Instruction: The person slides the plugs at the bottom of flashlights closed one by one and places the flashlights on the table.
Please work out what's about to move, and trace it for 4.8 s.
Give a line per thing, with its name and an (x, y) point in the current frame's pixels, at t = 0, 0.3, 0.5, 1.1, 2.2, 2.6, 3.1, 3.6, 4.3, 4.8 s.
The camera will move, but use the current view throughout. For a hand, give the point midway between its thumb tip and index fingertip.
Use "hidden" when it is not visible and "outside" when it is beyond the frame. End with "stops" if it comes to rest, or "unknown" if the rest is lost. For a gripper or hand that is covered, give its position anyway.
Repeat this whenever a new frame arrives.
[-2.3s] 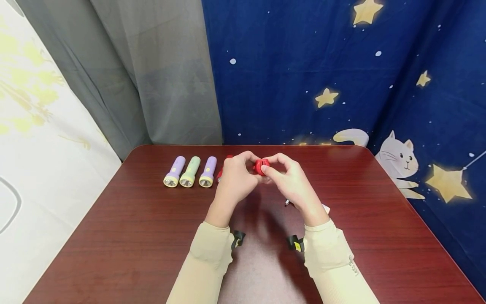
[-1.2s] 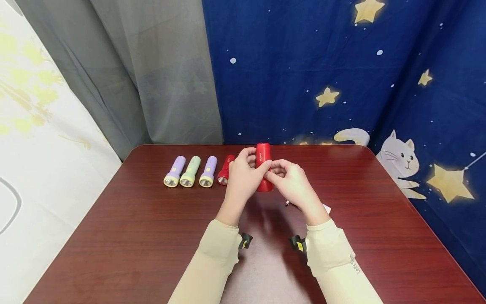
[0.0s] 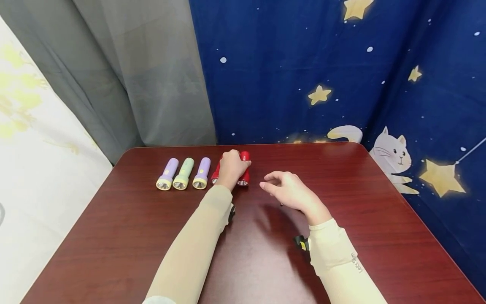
purple flashlight with yellow rim: hidden hidden hidden hidden (301, 204) (302, 203) (300, 203) (298, 199) (285, 177) (276, 176)
left hand: (241, 161) (240, 161) (239, 162) (241, 165) (241, 164) (240, 164) (241, 161) (250, 147) (262, 166) (267, 166)
right hand: (258, 183) (260, 183) (259, 183) (259, 183) (288, 188) (288, 195) (286, 197) (286, 189) (279, 165) (272, 164)

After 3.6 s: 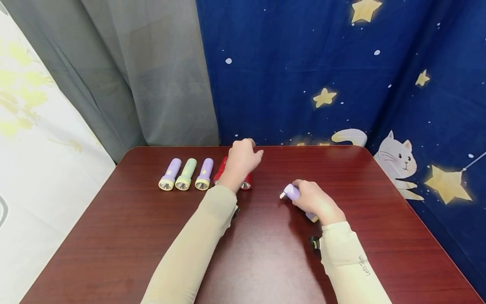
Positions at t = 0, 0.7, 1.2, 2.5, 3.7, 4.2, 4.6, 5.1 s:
purple flashlight with yellow rim: (301, 203) (289, 181) (280, 179) (259, 184) (259, 181) (261, 183) stops
left hand: (254, 149) (266, 169) (271, 169) (258, 176) (257, 179) (260, 182) stops
right hand: (289, 192) (283, 168) (276, 166) (259, 181) (261, 174) stops

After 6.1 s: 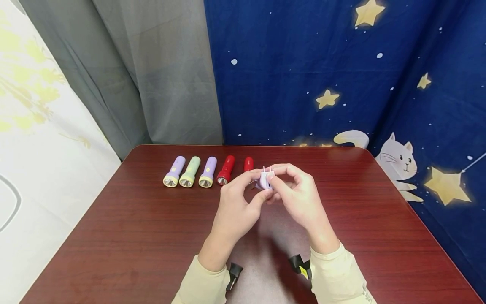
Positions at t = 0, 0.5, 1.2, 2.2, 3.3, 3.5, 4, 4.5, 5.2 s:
purple flashlight with yellow rim: (264, 182) (264, 182) (264, 182) (264, 183) (258, 190) (257, 190) (257, 192) (259, 190) (272, 165)
left hand: (265, 183) (264, 183) (263, 184) (262, 183) (255, 178) (252, 176) (254, 176) (253, 175) (247, 176)
right hand: (264, 176) (263, 177) (262, 179) (262, 180) (257, 182) (254, 184) (254, 188) (256, 184) (271, 156)

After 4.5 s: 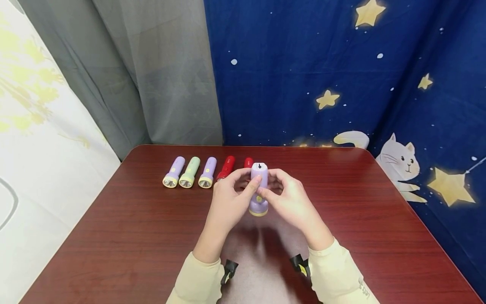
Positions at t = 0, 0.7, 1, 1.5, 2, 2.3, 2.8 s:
purple flashlight with yellow rim: (259, 189) (272, 165) (274, 160) (269, 164) (268, 172) stops
left hand: (254, 174) (247, 176) (248, 177) (248, 179) (247, 183) stops
right hand: (256, 184) (271, 156) (272, 151) (266, 158) (265, 167) stops

